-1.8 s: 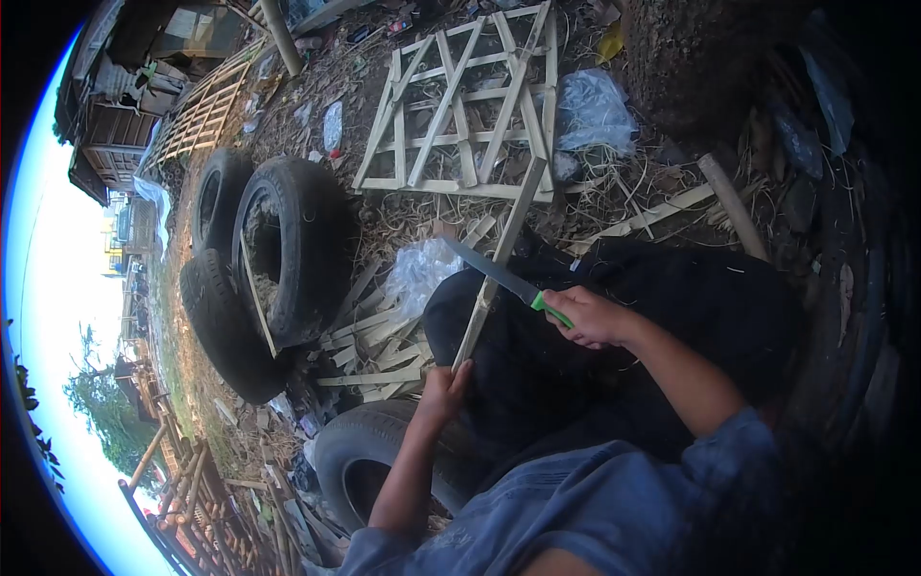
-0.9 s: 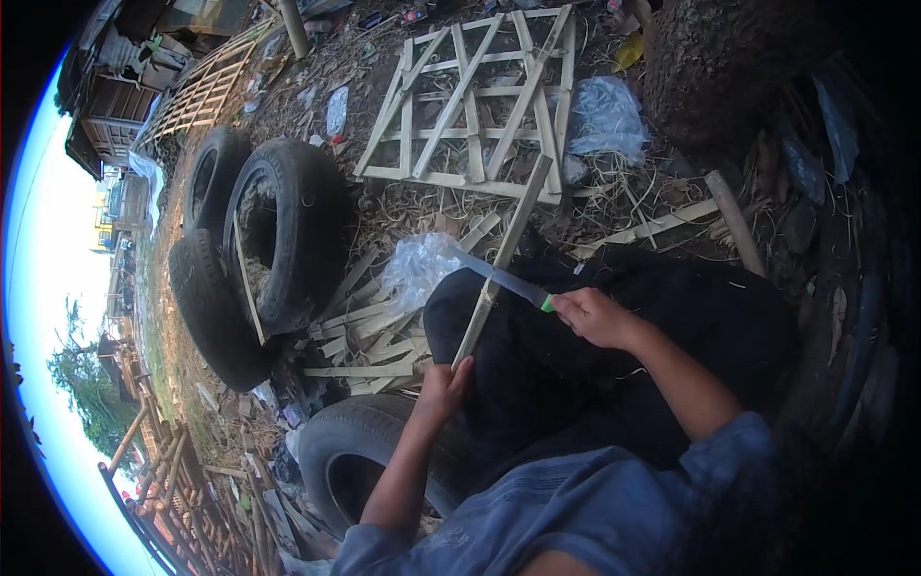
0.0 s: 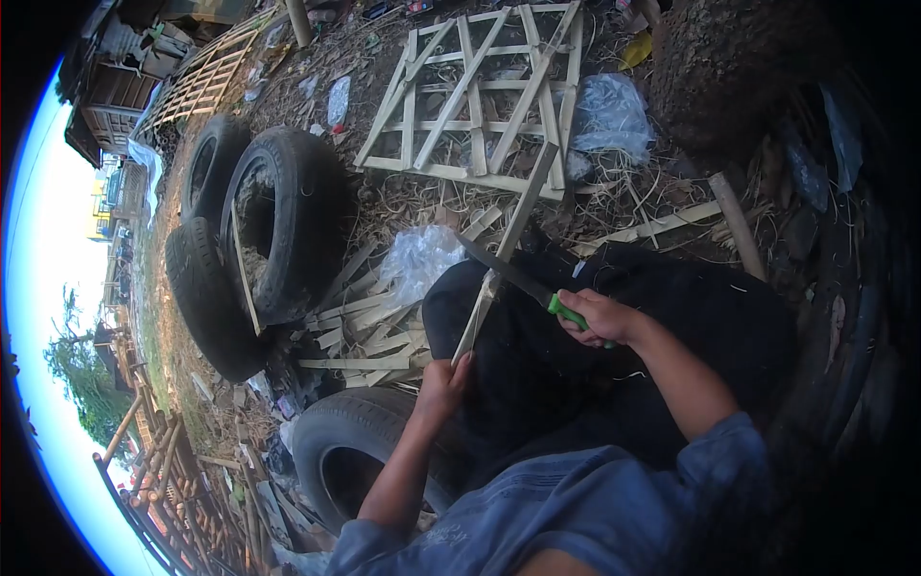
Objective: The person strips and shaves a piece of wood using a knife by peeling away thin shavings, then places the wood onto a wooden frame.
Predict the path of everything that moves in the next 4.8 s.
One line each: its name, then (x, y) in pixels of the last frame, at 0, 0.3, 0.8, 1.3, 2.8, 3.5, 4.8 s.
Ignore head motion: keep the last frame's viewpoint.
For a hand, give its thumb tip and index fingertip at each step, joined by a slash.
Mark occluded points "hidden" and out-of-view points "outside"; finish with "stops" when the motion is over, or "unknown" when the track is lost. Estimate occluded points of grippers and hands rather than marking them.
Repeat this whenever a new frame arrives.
green-handled knife: (534, 289) (523, 292) (522, 294) (546, 266) (523, 300) (543, 265) (717, 250)
long thin bamboo strip: (502, 256) (500, 262) (500, 261) (502, 258) (502, 269) (508, 265) (599, 307)
left hand: (468, 352)/(464, 384) (468, 356)/(460, 383) (468, 356)/(461, 384) (469, 351)/(464, 383) (470, 359)/(463, 377) (468, 356)/(462, 375) (572, 364)/(573, 389)
right hand: (556, 296)/(576, 331) (551, 297)/(573, 327) (550, 303)/(572, 331) (569, 272)/(581, 313) (551, 305)/(575, 330) (546, 334)/(567, 323) (674, 308)/(691, 309)

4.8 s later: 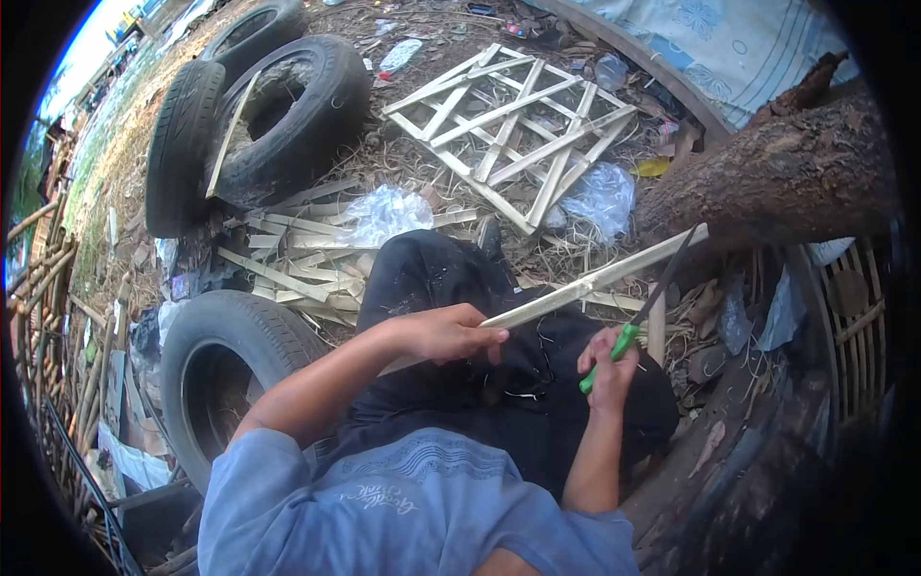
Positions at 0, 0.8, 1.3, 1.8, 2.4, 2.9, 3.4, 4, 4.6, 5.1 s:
green-handled knife: (646, 308) (666, 347) (564, 318) (556, 313) (537, 306) (519, 315) (497, 334) (565, 301) (548, 306) (548, 302)
long thin bamboo strip: (547, 302) (595, 338) (595, 309) (562, 306) (556, 306) (557, 298) (565, 304) (534, 313) stops
left hand: (509, 335)/(493, 362) (502, 377)/(473, 387) (519, 358)/(498, 376) (476, 363)/(466, 375) (463, 367)/(450, 377) (464, 358)/(455, 363) (468, 367)/(458, 374) (440, 372)/(432, 374) (452, 387)/(445, 390) (452, 382)/(442, 390)
right hand: (597, 335)/(609, 344) (630, 334)/(641, 349) (574, 349)/(579, 345) (566, 342)/(576, 345) (556, 340)/(572, 346) (541, 344)/(560, 351) (522, 357)/(544, 366) (580, 327)/(597, 345) (560, 336)/(582, 352) (563, 335)/(585, 347)

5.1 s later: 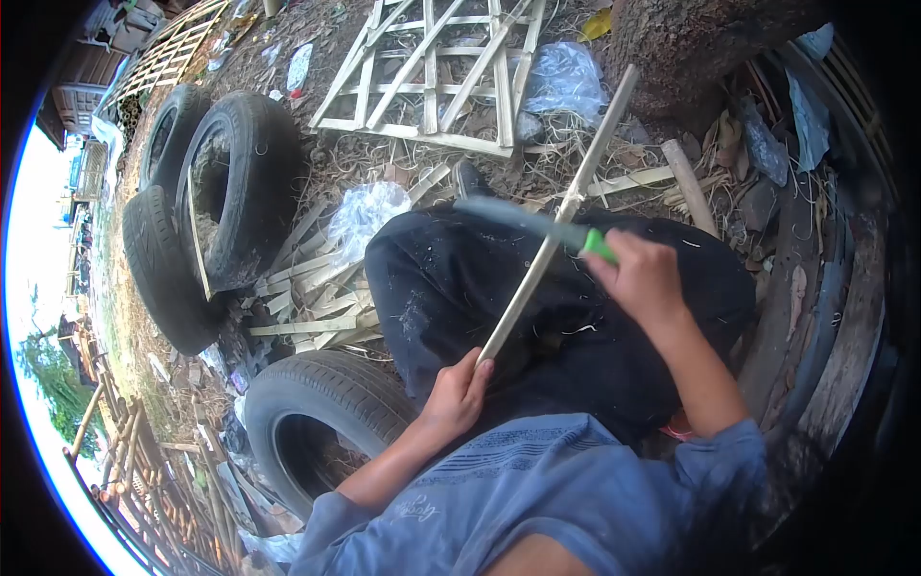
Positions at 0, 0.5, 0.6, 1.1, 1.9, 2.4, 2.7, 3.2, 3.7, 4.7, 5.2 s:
green-handled knife: (550, 228) (520, 261) (502, 295) (556, 219) (512, 266) (547, 242) (531, 291) (685, 149) (429, 235) (505, 124) (446, 206)
long thin bamboo strip: (551, 242) (547, 227) (546, 224) (526, 221) (519, 218) (480, 172) (441, 261) (471, 234) (456, 211) (454, 227) (460, 214)
left hand: (490, 360)/(486, 372) (497, 343)/(498, 363) (493, 341)/(490, 354) (472, 336)/(468, 346) (488, 339)/(495, 368) (429, 305)/(412, 270) (337, 267)/(317, 218) (389, 323)/(384, 328) (405, 317)/(406, 336) (412, 315)/(401, 335) (414, 316)/(404, 335)
right hand: (584, 256)/(616, 257) (558, 285)/(592, 283) (538, 316)/(570, 312) (585, 251)/(612, 267) (531, 307)/(556, 284) (565, 290)/(569, 275) (589, 313)/(586, 294) (664, 221)/(658, 226) (461, 252)/(489, 250) (527, 137)/(553, 148) (468, 214)/(504, 211)

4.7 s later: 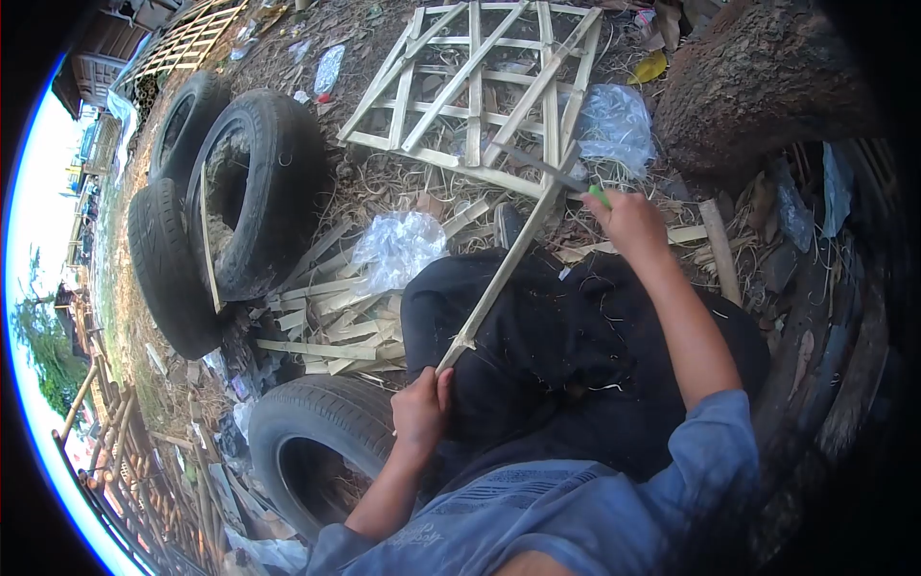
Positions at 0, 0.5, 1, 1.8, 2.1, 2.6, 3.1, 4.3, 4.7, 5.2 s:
green-handled knife: (563, 177) (495, 261) (617, 185) (495, 259) (506, 228) (540, 181) (494, 279) (480, 307) (548, 164) (624, 145)
long thin bamboo strip: (498, 281) (505, 267) (509, 255) (502, 251) (485, 246) (485, 258) (498, 254) (501, 256) (493, 251) (506, 241)
left hand: (449, 369)/(434, 386) (451, 369)/(437, 385) (451, 360)/(450, 383) (446, 344)/(445, 382) (448, 344)/(448, 380) (446, 357)/(446, 391) (447, 358)/(446, 391) (436, 350)/(436, 390) stops
right hand: (586, 197)/(607, 208) (520, 275)/(552, 271) (615, 197)/(628, 217) (525, 263)/(559, 252) (528, 225)/(556, 216) (554, 205)/(582, 210) (524, 291)/(563, 272) (510, 322)/(545, 310) (576, 183)/(606, 189) (639, 174)/(636, 189)

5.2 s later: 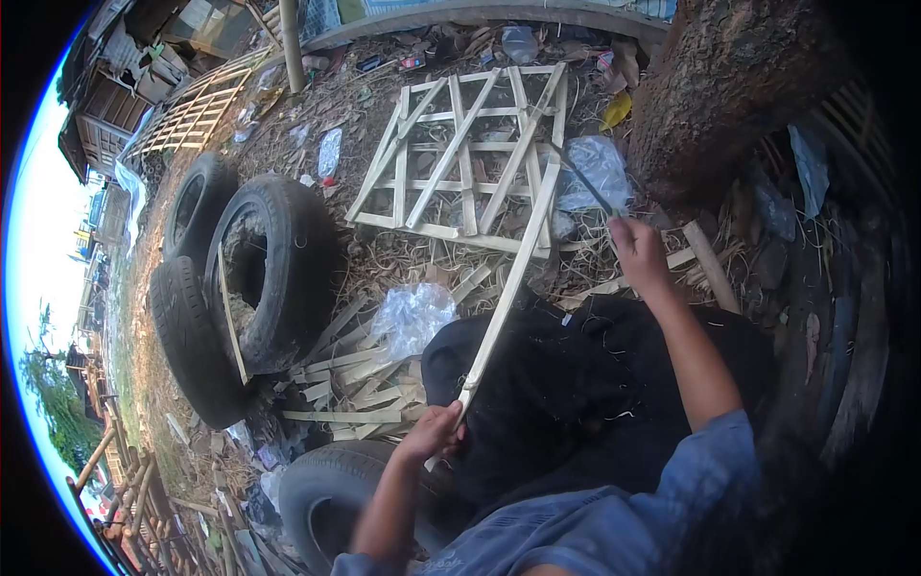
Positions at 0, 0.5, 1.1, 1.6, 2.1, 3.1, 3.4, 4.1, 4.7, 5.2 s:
green-handled knife: (594, 194) (526, 251) (586, 231) (583, 234) (582, 251) (560, 276) (564, 262) (506, 332) (554, 278) (559, 259)
long thin bamboo strip: (507, 298) (497, 304) (499, 310) (504, 344) (512, 338) (508, 330) stops
left hand: (456, 399)/(460, 435) (459, 399)/(460, 434) (459, 416)/(463, 441) (461, 421)/(454, 436) (461, 417)/(450, 434) (461, 413)/(446, 436) stops
right hand: (610, 217)/(613, 231) (547, 266)/(570, 267) (604, 264)/(600, 288) (611, 257)/(599, 285) (604, 269)/(607, 301) (582, 290)/(586, 321) (588, 277)/(590, 304) (541, 342)/(546, 358) (577, 292)/(580, 316) (581, 276)/(584, 301)

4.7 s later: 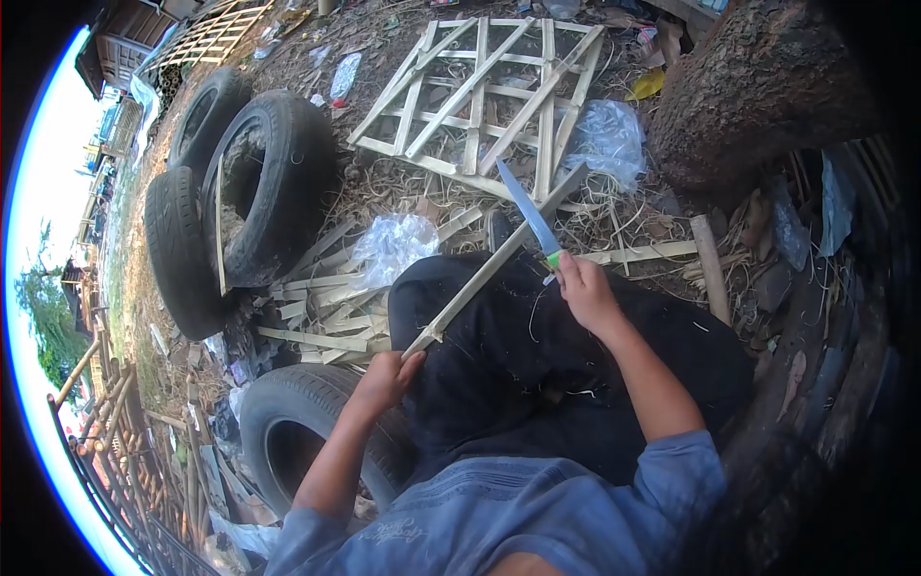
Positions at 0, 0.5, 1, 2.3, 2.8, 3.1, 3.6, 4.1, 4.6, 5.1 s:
green-handled knife: (541, 232) (550, 213) (478, 301) (503, 259) (546, 229) (549, 225) (531, 243) (459, 318) (550, 227) (554, 226)
right hand: (562, 252)/(561, 278) (569, 236)/(568, 264) (511, 312)/(515, 324) (529, 277)/(528, 292) (562, 259)/(557, 280) (570, 249)/(564, 274) (553, 263)/(552, 285) (490, 335)/(506, 340) (564, 257)/(562, 273) (570, 252)/(576, 277)

